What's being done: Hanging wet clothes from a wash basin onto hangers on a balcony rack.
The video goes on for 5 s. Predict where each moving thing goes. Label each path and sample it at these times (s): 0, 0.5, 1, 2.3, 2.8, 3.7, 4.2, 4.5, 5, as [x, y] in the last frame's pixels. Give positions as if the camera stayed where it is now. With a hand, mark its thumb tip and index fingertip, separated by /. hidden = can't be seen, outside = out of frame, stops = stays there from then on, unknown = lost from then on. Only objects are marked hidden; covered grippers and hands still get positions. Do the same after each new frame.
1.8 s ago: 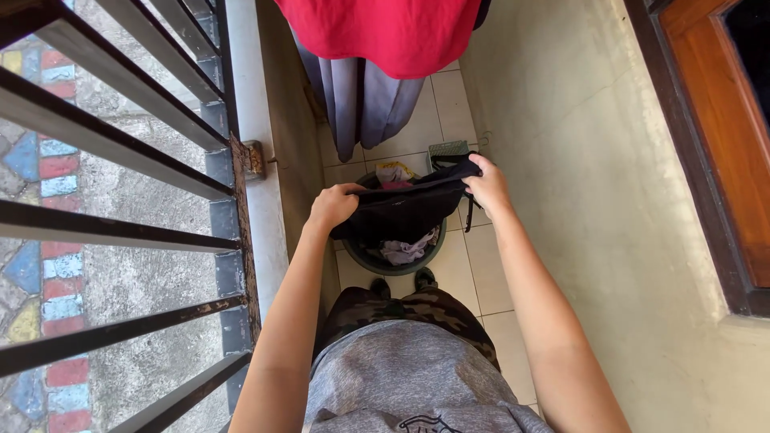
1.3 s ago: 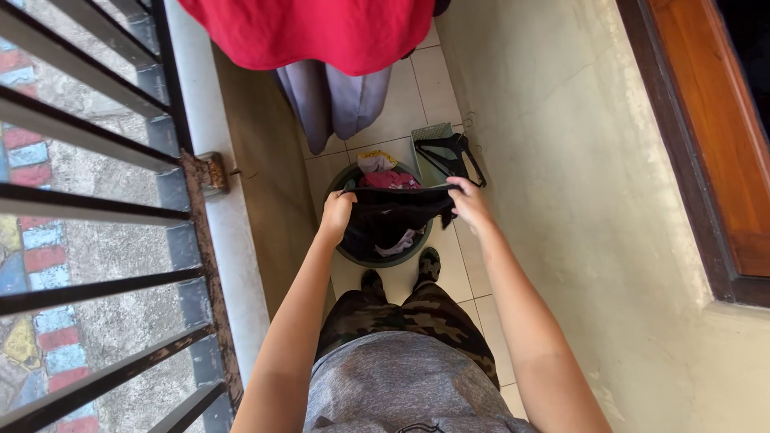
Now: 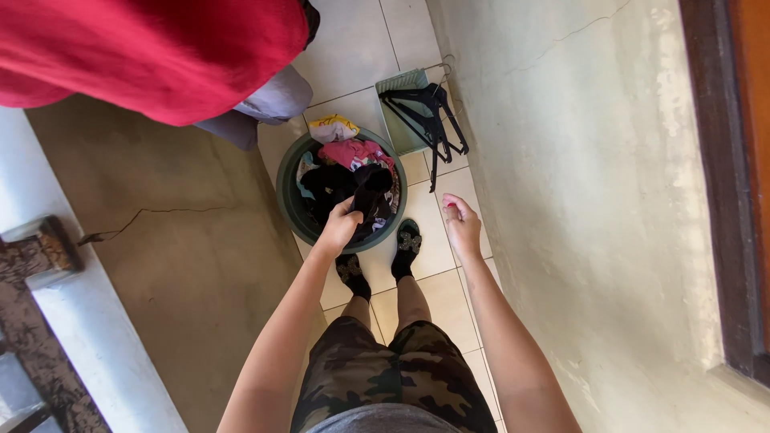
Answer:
black T-shirt: [369, 196] [384, 171] [389, 160] [391, 157] [390, 158] [387, 156] [386, 160] [384, 163] [382, 169]
black plastic hanger with metal hook: [432, 103] [432, 103] [432, 103] [430, 100] [429, 101] [427, 101] [430, 107] [431, 112] [429, 126]
left hand: [361, 219]/[369, 209] [372, 201]/[378, 193] [376, 185]/[382, 174] [378, 164]/[379, 157] [380, 166]/[380, 157] [376, 168]/[373, 153] [372, 178]/[372, 168] [367, 188]/[369, 174] [365, 196]/[367, 181]
right hand: [450, 203]/[444, 196] [452, 188]/[447, 182] [451, 170]/[448, 164] [443, 145]/[448, 134] [442, 145]/[444, 138] [445, 148]/[445, 138] [447, 160]/[447, 150] [446, 170]/[447, 160] [446, 183]/[450, 180]

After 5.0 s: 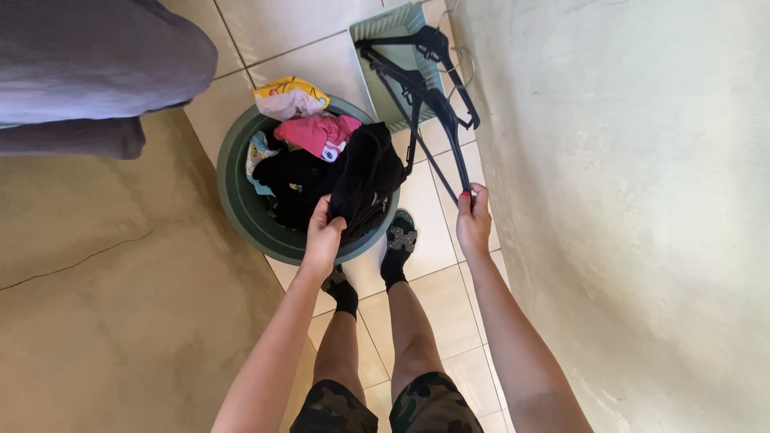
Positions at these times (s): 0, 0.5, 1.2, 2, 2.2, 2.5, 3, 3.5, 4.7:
black T-shirt: [367, 178] [345, 210] [294, 297] outside outside outside hidden hidden outside
black plastic hanger with metal hook: [438, 103] [424, 145] [435, 199] [495, 321] [529, 382] outside outside hidden hidden
left hand: [344, 223]/[345, 199] [324, 254]/[308, 215] [272, 323]/[264, 275] outside outside unknown
right hand: [464, 195]/[469, 187] [465, 219]/[452, 226] [504, 252]/[476, 274] [582, 369]/[531, 390] outside outside unknown

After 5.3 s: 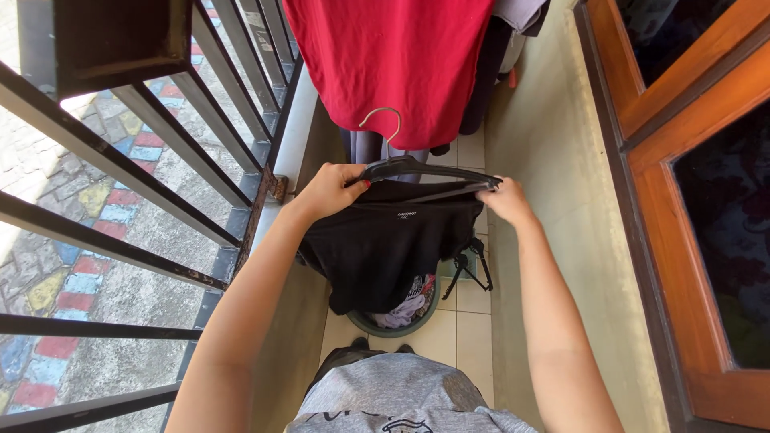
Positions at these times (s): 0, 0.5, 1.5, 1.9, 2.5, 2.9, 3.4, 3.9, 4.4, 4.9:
black T-shirt: [387, 247] [393, 228] [410, 238] [422, 228] [400, 224] [393, 214] [402, 226] [395, 227] [406, 229] [400, 230]
black plastic hanger with metal hook: [402, 167] [405, 166] [416, 145] [466, 117] [417, 137] [396, 108] [399, 129] [404, 132] [409, 134] [403, 133]
left hand: [366, 185]/[369, 178] [367, 177]/[372, 171] [380, 172]/[381, 150] [332, 179]/[326, 177] [380, 155]/[371, 147] [357, 138]/[346, 135] [366, 151]/[356, 144] [368, 154]/[361, 141] [374, 157]/[367, 147] [365, 154]/[349, 149]
right hand: [482, 194]/[481, 188] [508, 159]/[493, 152] [480, 155]/[486, 157] [528, 136]/[531, 140] [483, 152]/[487, 156] [496, 186]/[518, 164] [528, 151]/[530, 132] [504, 150]/[502, 149] [501, 145]/[494, 141] [484, 152]/[485, 152]

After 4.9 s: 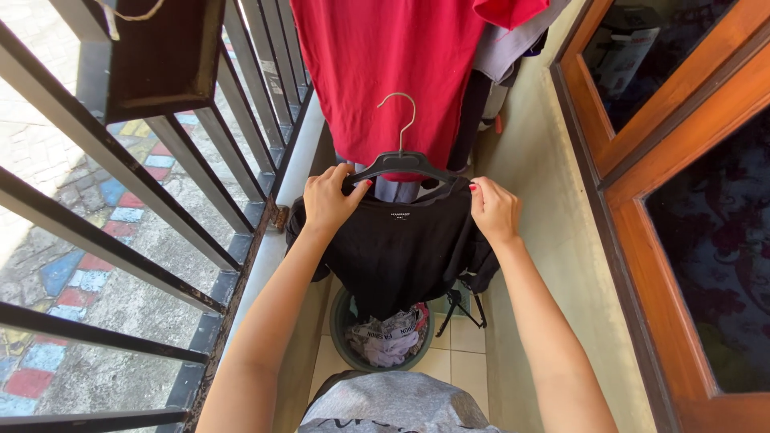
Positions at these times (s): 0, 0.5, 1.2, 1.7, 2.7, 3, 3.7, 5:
black T-shirt: [397, 253] [403, 231] [410, 206] [407, 156] outside outside outside [362, 83]
black plastic hanger with metal hook: [401, 164] [409, 118] [429, 6] outside outside outside outside outside
left hand: [366, 182]/[351, 177] [358, 177]/[332, 135] [358, 132]/[331, 69] [359, 51]/outside outside outside outside outside
right hand: [474, 182]/[474, 182] [490, 150]/[491, 150] [540, 65]/[538, 66] outside outside outside outside outside

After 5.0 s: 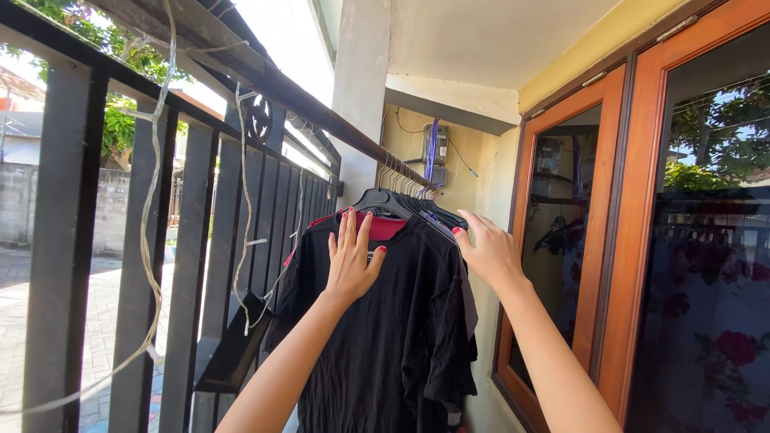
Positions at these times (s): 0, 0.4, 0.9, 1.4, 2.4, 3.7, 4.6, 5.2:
left hand: [383, 250]/[367, 213] [404, 269]/[391, 229] [425, 314]/[412, 268] [432, 357]/[418, 310] [409, 424]/[400, 378] outside outside outside
right hand: [457, 230]/[461, 212] [475, 254]/[478, 233] [487, 302]/[486, 277] [486, 350]/[482, 323] [441, 411]/[438, 386] outside outside outside

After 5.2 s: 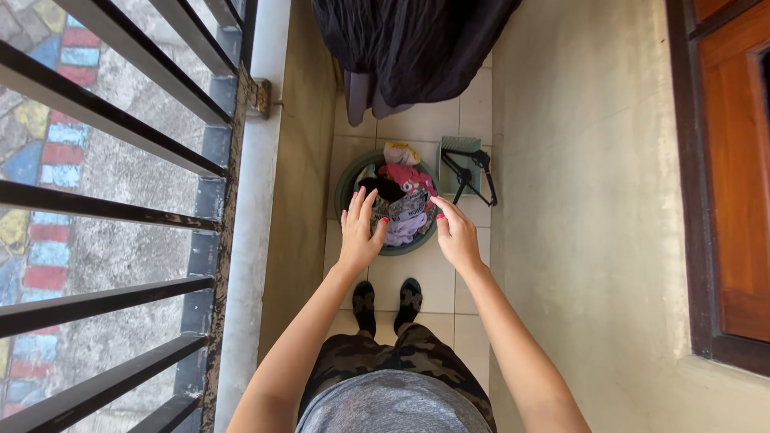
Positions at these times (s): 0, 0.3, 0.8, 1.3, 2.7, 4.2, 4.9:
lavender and grey underwear with FASHION band: [405, 220] [405, 220] [405, 220] [405, 220] [405, 220] [406, 224] [403, 186]
left hand: [385, 222]/[374, 191] [384, 232]/[374, 206] [383, 252]/[373, 228] [379, 261]/[371, 241] [368, 259]/[362, 245] [371, 243]/[366, 232] [372, 244]/[370, 234]
right hand: [441, 216]/[433, 197] [437, 228]/[431, 211] [435, 248]/[429, 231] [431, 253]/[426, 238] [410, 249]/[407, 238] [389, 241]/[394, 226] [398, 192]/[400, 183]

